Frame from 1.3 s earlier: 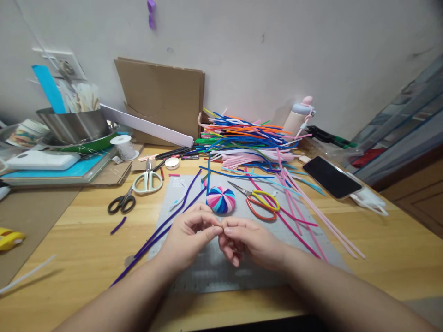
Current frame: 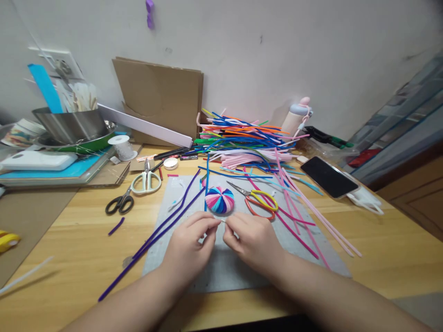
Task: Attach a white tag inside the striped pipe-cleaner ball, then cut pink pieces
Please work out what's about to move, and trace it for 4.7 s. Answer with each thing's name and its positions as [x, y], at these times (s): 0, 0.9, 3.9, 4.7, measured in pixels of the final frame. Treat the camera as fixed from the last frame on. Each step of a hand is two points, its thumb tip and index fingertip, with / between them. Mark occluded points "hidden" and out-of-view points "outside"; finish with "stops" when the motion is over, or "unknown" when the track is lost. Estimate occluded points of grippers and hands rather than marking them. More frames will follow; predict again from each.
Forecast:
left hand: [214, 229]/[225, 225] [225, 227]/[218, 235] [213, 235]/[207, 223] [215, 213]/[215, 217]
right hand: [229, 226]/[232, 236] [224, 230]/[229, 239] [226, 229]/[231, 241] [216, 228]/[216, 230]

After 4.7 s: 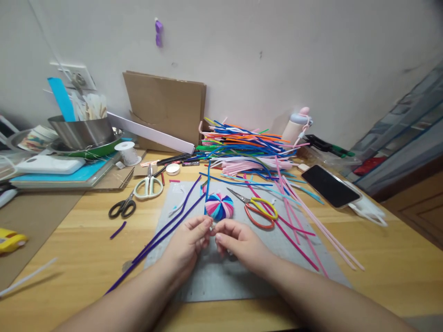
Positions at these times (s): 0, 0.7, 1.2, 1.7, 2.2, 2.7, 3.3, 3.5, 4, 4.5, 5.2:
small white tag with metal ring: [214, 230] [232, 257] [224, 242] [217, 228] [216, 232] [221, 237] [219, 237] [219, 235] [220, 230] [232, 248] [225, 255]
left hand: [214, 220]/[214, 224] [215, 222]/[212, 226] [218, 226]/[214, 232] [218, 224]/[220, 223] [217, 226]/[218, 231] [222, 238]/[219, 243] [223, 243]/[218, 246] [223, 243]/[216, 247] [223, 236]/[218, 228] [219, 232]/[219, 231] [217, 231]/[216, 227]
right hand: [214, 235]/[214, 237] [216, 232]/[219, 233] [221, 237]/[212, 241] [220, 233]/[220, 236] [220, 236]/[218, 238] [221, 240]/[221, 239] [222, 240]/[218, 241] [221, 240]/[217, 247] [225, 230]/[224, 235] [220, 233]/[222, 235] [217, 231]/[221, 235]

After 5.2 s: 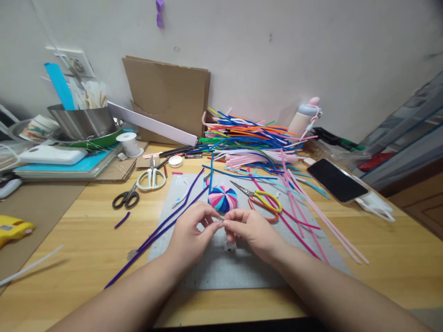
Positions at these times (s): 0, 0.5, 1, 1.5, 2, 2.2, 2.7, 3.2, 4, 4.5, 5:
small white tag with metal ring: [230, 246] [227, 251] [230, 240] [229, 241] [229, 241] [231, 240] [231, 236] [229, 254] [230, 259] [232, 241] [230, 244]

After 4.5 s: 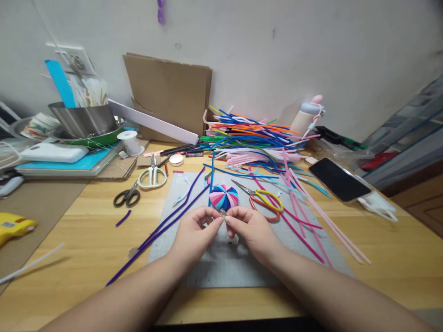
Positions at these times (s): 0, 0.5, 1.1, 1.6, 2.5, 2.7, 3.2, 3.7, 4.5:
small white tag with metal ring: [233, 240] [232, 243] [232, 242] [232, 242] [238, 242] [237, 242] [223, 222] [223, 221] [223, 219]
left hand: [224, 218]/[220, 220] [219, 219]/[220, 221] [218, 219]/[221, 222] [216, 218]/[220, 222] [221, 222]/[223, 223] [224, 227]/[227, 226] [225, 222]/[220, 225] [225, 234]/[220, 236] [226, 221]/[220, 226]
right hand: [223, 217]/[227, 221] [223, 218]/[226, 223] [222, 219]/[226, 224] [222, 220]/[226, 225] [222, 225]/[226, 227] [224, 226]/[227, 231] [227, 225]/[223, 229] [226, 228]/[223, 235] [227, 222]/[226, 224]

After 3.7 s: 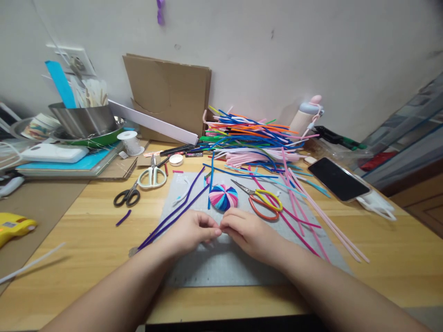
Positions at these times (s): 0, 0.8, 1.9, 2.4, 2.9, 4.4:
small white tag with metal ring: [222, 220] [222, 218] [229, 235] [228, 231] [233, 240] [220, 231]
left hand: [224, 233]/[220, 236] [225, 220]/[219, 225] [225, 215]/[221, 220] [224, 216]/[220, 219] [221, 211]/[222, 219] [224, 226]/[220, 232]
right hand: [225, 228]/[222, 234] [226, 221]/[225, 223] [228, 223]/[224, 225] [225, 222]/[221, 222] [228, 219]/[223, 216] [227, 233]/[225, 236]

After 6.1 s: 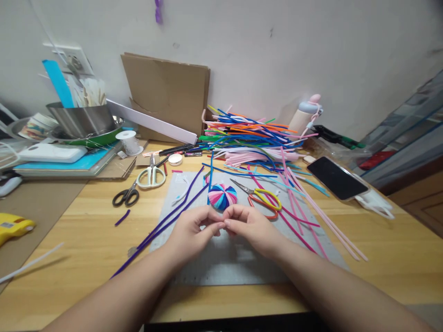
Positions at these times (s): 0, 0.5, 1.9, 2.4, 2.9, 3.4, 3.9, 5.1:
small white tag with metal ring: hidden hidden hidden [220, 219] [220, 219] [227, 217] [229, 222] [233, 216]
left hand: [226, 224]/[224, 226] [227, 220]/[220, 224] [222, 218]/[218, 232] [219, 214]/[217, 231] [221, 217]/[214, 233] [224, 214]/[217, 227] [224, 229]/[226, 230] [223, 222]/[221, 222]
right hand: [222, 222]/[225, 223] [223, 220]/[228, 229] [223, 223]/[230, 235] [225, 224]/[229, 234] [224, 228]/[226, 236] [224, 222]/[223, 219] [228, 231]/[224, 225] [222, 217]/[226, 218]

